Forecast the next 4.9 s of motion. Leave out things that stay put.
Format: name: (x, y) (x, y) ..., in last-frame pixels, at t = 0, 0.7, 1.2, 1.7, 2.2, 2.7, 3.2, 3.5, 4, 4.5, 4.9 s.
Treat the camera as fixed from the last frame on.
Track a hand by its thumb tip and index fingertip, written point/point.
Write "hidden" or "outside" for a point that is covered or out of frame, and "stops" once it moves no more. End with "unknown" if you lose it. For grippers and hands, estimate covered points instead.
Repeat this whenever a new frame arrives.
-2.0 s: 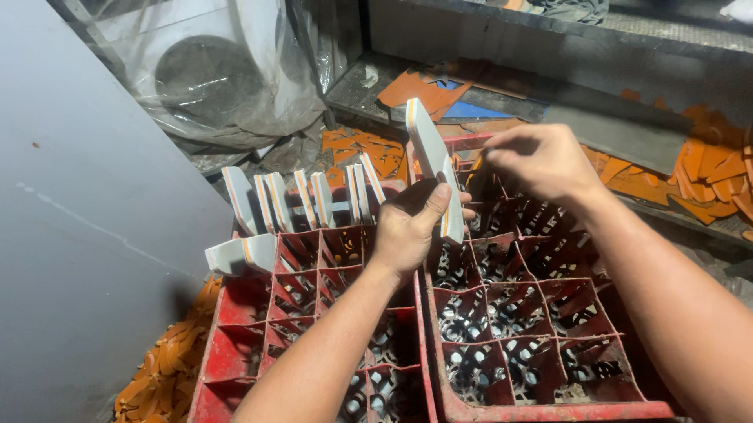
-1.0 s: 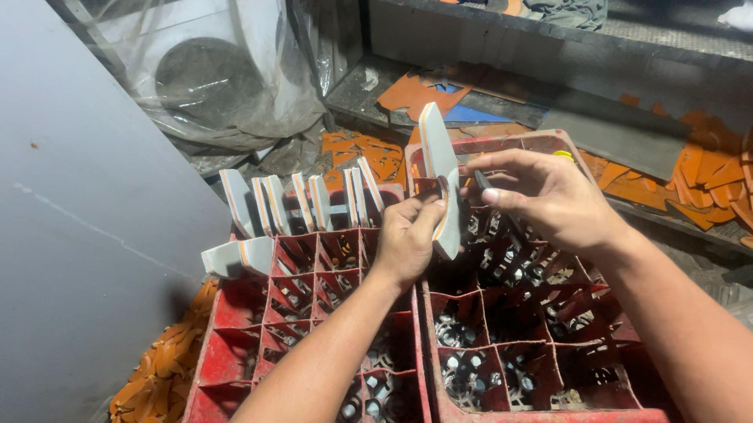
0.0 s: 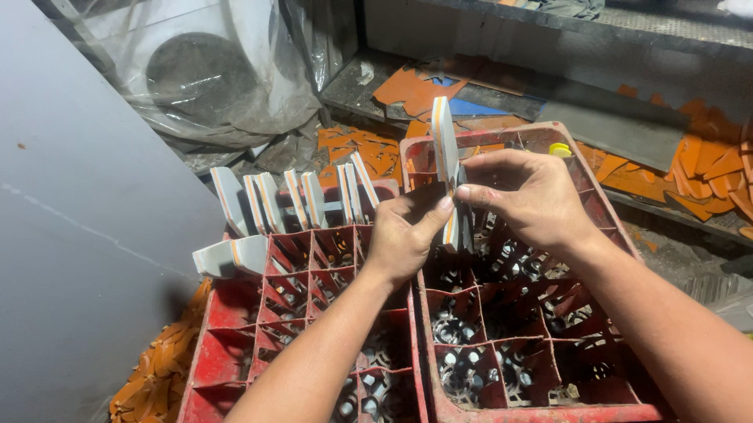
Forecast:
gray laminated handle blank with orange stripe: (447, 174) (450, 176) (436, 171) (438, 172) (436, 173) (449, 186) (473, 166) (487, 164) (485, 168) (494, 139) (484, 145)
black curved plastic piece: (465, 211) (461, 205) (453, 204) (456, 205) (454, 206) (470, 225) hidden hidden hidden (490, 187) (479, 195)
left hand: (450, 204)/(459, 198) (458, 210)/(464, 193) (446, 205)/(450, 185) (448, 209)/(453, 193) (446, 208)/(452, 199) (461, 236)/(469, 184) (459, 232)/(469, 236) (497, 261)/(490, 233) (498, 262)/(488, 244) (492, 233)/(454, 215) (485, 234)/(474, 222)
right hand: (463, 194)/(465, 167) (461, 195)/(464, 168) (451, 261)/(447, 152) (455, 260)/(449, 156) (451, 264)/(451, 156) (470, 209)/(466, 201) (489, 188)/(489, 185) (499, 174)/(504, 171) (496, 175)/(506, 170) (504, 167)/(498, 154) (497, 172)/(487, 161)

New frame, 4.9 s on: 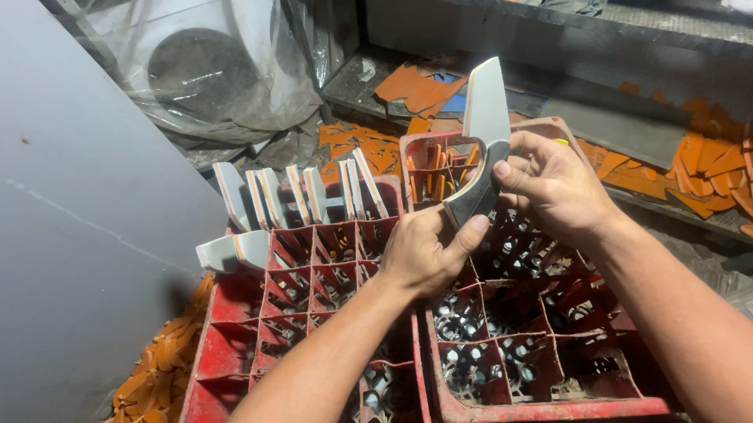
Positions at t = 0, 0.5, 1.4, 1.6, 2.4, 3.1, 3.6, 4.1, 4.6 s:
gray laminated handle blank with orange stripe: (486, 139) (489, 148) (480, 145) (486, 156) (435, 168) (445, 184) (439, 183) (425, 168) (421, 173)
black curved plastic piece: (480, 188) (482, 192) (482, 189) (494, 200) (465, 199) (466, 210) (461, 207) (457, 202) (455, 208)
left hand: (486, 226)/(475, 215) (496, 234)/(469, 183) (477, 231)/(466, 197) (458, 214)/(464, 206) (467, 219)/(475, 200) (473, 234)/(484, 205) (467, 234)/(475, 207) (455, 217)/(473, 201) (452, 218)/(477, 198)
right hand: (499, 165)/(489, 154) (499, 162)/(502, 160) (492, 177)/(493, 161) (501, 185)/(487, 165) (465, 259)/(458, 146) (466, 211)/(460, 158) (465, 203)/(460, 174) (465, 262)/(448, 148) (464, 252)/(449, 152)

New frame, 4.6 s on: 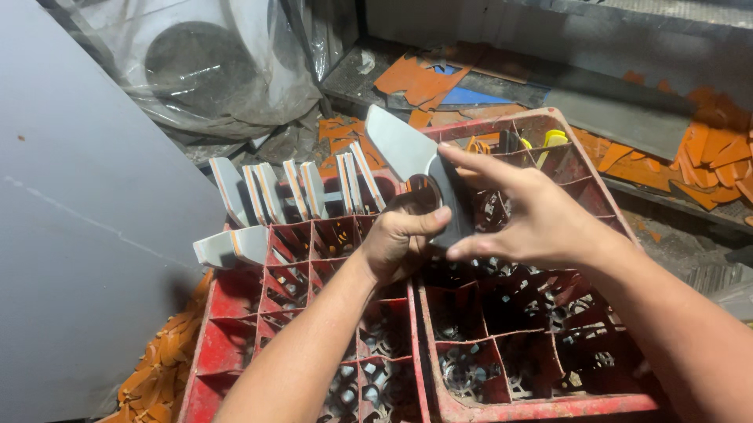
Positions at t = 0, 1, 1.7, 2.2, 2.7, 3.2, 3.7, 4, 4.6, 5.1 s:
gray laminated handle blank with orange stripe: (419, 165) (482, 158) (478, 147) (484, 148) (482, 152) (473, 162) (467, 176) (468, 173) (472, 140) (412, 127)
black curved plastic piece: (453, 200) hidden hidden hidden hidden (484, 208) (480, 214) (482, 213) (499, 171) (510, 143)
left hand: (450, 210)/(476, 189) (494, 243)/(491, 213) (481, 239)/(482, 205) (485, 236)/(474, 203) (483, 218)/(487, 220) (471, 231)/(483, 228) (480, 244)/(486, 240) (480, 233)/(495, 223) (482, 210)/(464, 198) (439, 178)/(434, 155)
right hand: (462, 244)/(447, 142) (489, 159)/(502, 158) (485, 177)/(491, 153) (488, 166)/(503, 150) (490, 169)/(504, 145) (499, 177)/(486, 157) (487, 188)/(467, 164) (488, 183)/(469, 161) (485, 160)/(493, 142) (508, 145)/(514, 134)

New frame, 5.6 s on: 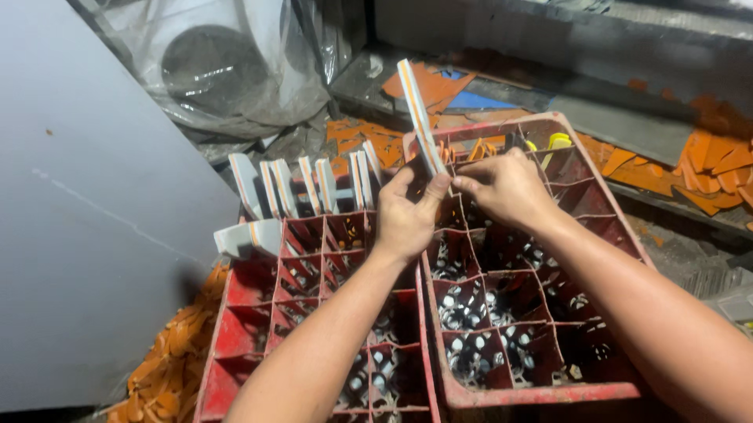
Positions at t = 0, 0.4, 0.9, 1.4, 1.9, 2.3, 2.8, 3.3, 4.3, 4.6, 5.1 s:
gray laminated handle blank with orange stripe: (424, 129) (429, 141) (435, 138) (450, 135) (460, 136) (458, 140) (473, 150) (497, 158) (467, 162) (509, 173) (506, 169)
black curved plastic piece: hidden (502, 149) (514, 175) (508, 163) (472, 171) (471, 175) (467, 191) (470, 194) (477, 198) hidden hidden
left hand: (447, 177)/(446, 169) (448, 176)/(454, 165) (440, 173)/(458, 168) (466, 176)/(465, 169) (478, 197)/(473, 171) (480, 201)/(469, 179) (459, 191)/(443, 148) (475, 211)/(461, 198) (469, 200)/(467, 187) (485, 215)/(464, 192) (483, 213)/(462, 194)
right hand: (428, 171)/(439, 158) (497, 69)/(495, 76) (506, 111)/(487, 124) (502, 136)/(501, 133) (471, 170)/(473, 150) (468, 171)/(471, 155) (504, 143)/(505, 151) (472, 178)/(467, 167) (478, 234)/(456, 176) (485, 196)/(477, 172) (481, 188)/(477, 168)

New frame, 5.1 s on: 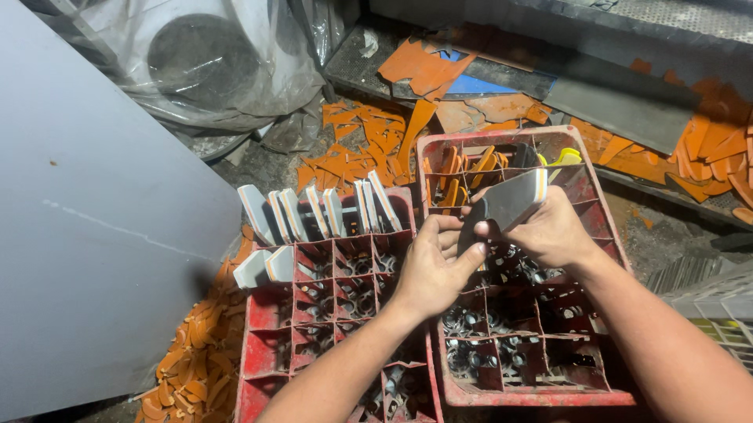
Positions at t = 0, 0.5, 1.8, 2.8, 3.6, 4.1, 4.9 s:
gray laminated handle blank with orange stripe: (504, 207) (525, 203) (490, 298) (512, 245) (462, 215) (473, 224) (494, 226)
left hand: (482, 247)/(462, 222) (486, 248)/(488, 234) (473, 270)/(497, 284) (470, 253)/(501, 283) (446, 233)/(477, 243) (476, 246)/(497, 269) (483, 252)/(510, 245)
right hand: (480, 228)/(476, 206) (498, 226)/(490, 193) (544, 265)/(493, 290) (555, 192)/(491, 244) (471, 238)/(450, 200) (488, 306)/(452, 216) (492, 247)/(465, 223)

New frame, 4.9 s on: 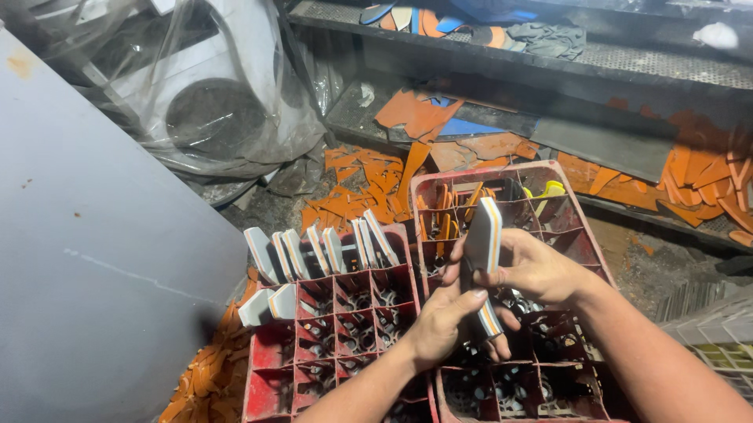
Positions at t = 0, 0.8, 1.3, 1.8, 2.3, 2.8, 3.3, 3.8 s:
gray laminated handle blank with orange stripe: (484, 258) (496, 394) hidden hidden hidden hidden hidden hidden
gray laminated handle blank with orange stripe: (282, 302) (282, 302) (282, 302) (282, 302) (274, 302) (261, 296) (435, 235) (401, 218)
left hand: (475, 284)/(502, 276) (502, 366)/(496, 350) (538, 369)/(530, 369) (542, 369)/(533, 370) (537, 370)/(536, 353) (519, 338)/(528, 326) (428, 251)/(447, 252) (403, 232)/(419, 228)
right hand: (481, 278)/(456, 257) (546, 383)/(502, 356) unknown

